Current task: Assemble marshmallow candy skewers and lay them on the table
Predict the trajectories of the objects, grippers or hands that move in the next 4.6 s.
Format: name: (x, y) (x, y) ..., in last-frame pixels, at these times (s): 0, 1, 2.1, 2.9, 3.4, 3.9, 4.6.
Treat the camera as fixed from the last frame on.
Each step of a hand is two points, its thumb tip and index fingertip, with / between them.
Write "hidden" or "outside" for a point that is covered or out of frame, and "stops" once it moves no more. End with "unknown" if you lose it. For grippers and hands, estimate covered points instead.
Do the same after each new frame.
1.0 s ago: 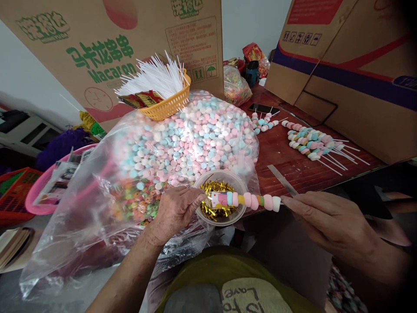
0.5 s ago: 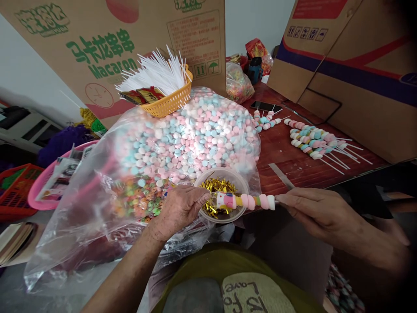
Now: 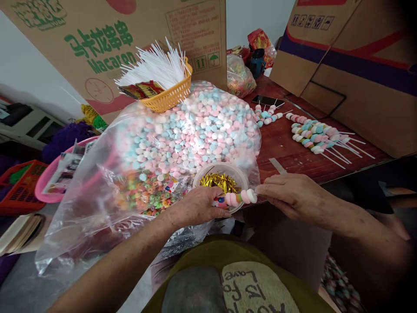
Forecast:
pastel marshmallow skewer: (233, 199) (221, 201) (218, 196) (225, 196) (221, 195) (213, 202) (198, 213)
clear printed candy wrapper: (222, 201) (210, 204) (211, 198) (212, 202) (214, 196) (212, 197) (208, 201)
left hand: (231, 214)/(222, 207) (215, 229)/(213, 217) (202, 227)/(203, 221) (206, 220)/(209, 217) (209, 204)/(210, 198) (227, 195)/(228, 182) (207, 203)/(208, 214)

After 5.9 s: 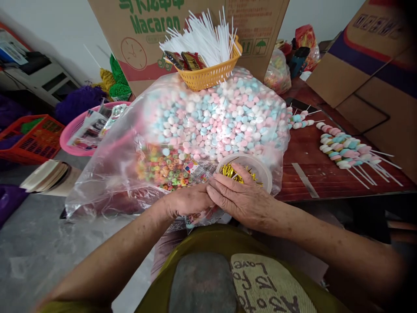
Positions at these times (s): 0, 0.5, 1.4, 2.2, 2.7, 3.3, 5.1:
pastel marshmallow skewer: (201, 216) (229, 209) (218, 187) (218, 196) (218, 196) (218, 192) (168, 224)
clear printed candy wrapper: (201, 217) (226, 213) (219, 184) (218, 193) (218, 195) (218, 190) (168, 222)
gold twist tie: hidden (234, 207) (231, 165) (230, 165) (221, 172) (220, 171) (183, 184)
left hand: (226, 200)/(213, 213) (222, 204)/(225, 204) (232, 167)/(227, 172) (228, 169)/(222, 180) (229, 173)/(228, 180) (224, 173)/(222, 181) unknown
right hand: (227, 199)/(214, 194) (236, 196)/(240, 205) (235, 169)/(239, 177) (233, 173)/(230, 147) (224, 172)/(226, 178) (223, 177)/(218, 179) (189, 183)/(192, 190)

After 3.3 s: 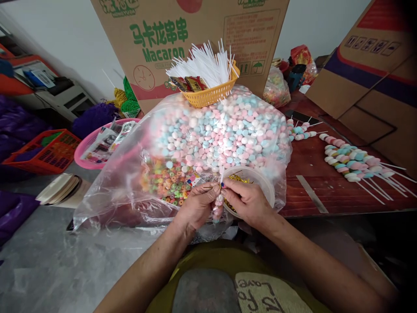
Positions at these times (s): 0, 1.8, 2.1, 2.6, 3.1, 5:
pastel marshmallow skewer: (218, 207) (167, 240) (203, 195) (198, 178) (191, 171) hidden
clear printed candy wrapper: (218, 205) (168, 238) (201, 192) (198, 180) (192, 174) hidden
gold twist tie: (220, 186) (184, 198) (194, 181) (196, 193) (201, 203) hidden
right hand: (222, 191)/(219, 194) (190, 197)/(192, 205) (196, 182)/(201, 189) (195, 196)/(201, 203) (197, 208)/(204, 213) (293, 203)/(288, 192)

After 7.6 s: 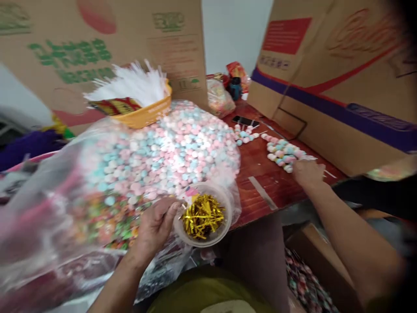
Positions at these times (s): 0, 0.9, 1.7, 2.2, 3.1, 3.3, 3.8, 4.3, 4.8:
pastel marshmallow skewer: hidden (185, 175) (220, 193) (215, 214) (219, 204) (224, 196) (219, 214) (215, 207) (218, 213)
clear printed candy wrapper: (187, 197) (170, 218) (165, 218) (167, 230) (173, 217) (171, 218) (176, 221) (173, 218) (178, 216)
left hand: (176, 207)/(181, 206) (164, 228)/(163, 232) (145, 234)/(155, 225) (148, 235)/(156, 226) (154, 233)/(160, 223) (152, 234)/(158, 225) (157, 229)/(161, 221) (156, 233)/(162, 225) (159, 227)/(164, 217)

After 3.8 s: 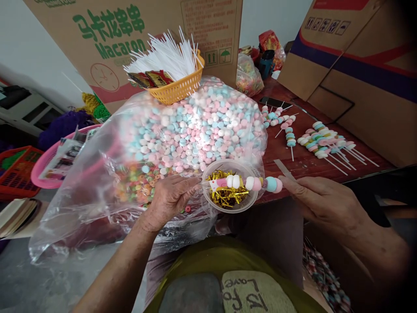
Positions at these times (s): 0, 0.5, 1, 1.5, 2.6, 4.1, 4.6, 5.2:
pastel marshmallow skewer: (254, 183) (251, 177) (252, 184) (224, 153) (254, 187) (200, 209) (202, 221) (193, 246)
clear printed candy wrapper: (215, 184) (213, 180) (215, 181) (216, 192) (217, 185) (206, 206) (207, 206) (193, 246)
left hand: (198, 189)/(201, 183) (198, 192)/(204, 185) (199, 188)/(203, 181) (215, 197)/(217, 197) (198, 195)/(208, 189) (227, 199)/(231, 171) (220, 202)/(216, 215) (217, 216)/(213, 218)
right hand: (299, 189)/(281, 180) (291, 188)/(276, 174) (288, 196)/(275, 183) (218, 183)/(223, 187) (298, 196)/(284, 189) (241, 189)/(244, 198) (227, 184)/(225, 184) (217, 232)/(204, 231)

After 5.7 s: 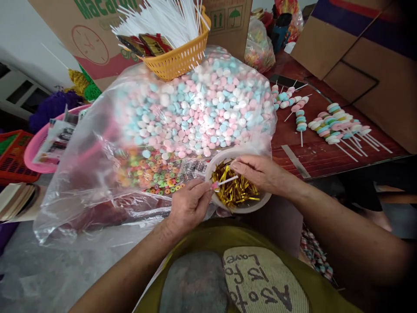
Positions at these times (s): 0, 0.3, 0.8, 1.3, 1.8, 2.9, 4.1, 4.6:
pastel marshmallow skewer: (212, 189) (201, 178) (206, 183) (209, 190) (209, 179) (215, 190) (205, 190) (165, 223)
clear printed candy wrapper: (214, 187) (203, 176) (207, 180) (210, 188) (209, 178) (215, 190) (205, 189) (165, 223)
gold twist tie: hidden hidden hidden (236, 147) (249, 142) (219, 170) (209, 161) (175, 187)
left hand: (214, 192)/(218, 191) (209, 176)/(210, 176) (214, 174)/(214, 179) (218, 171)/(216, 173) (218, 157)/(217, 159) (223, 170)/(224, 174) (210, 161)/(200, 149) (41, 187)/(124, 172)
right hand: (227, 178)/(232, 188) (238, 158)/(236, 164) (233, 182)/(234, 186) (239, 150)/(240, 153) (251, 142)/(248, 147) (222, 171)/(212, 149) (213, 169)/(214, 178) (173, 192)/(175, 200)

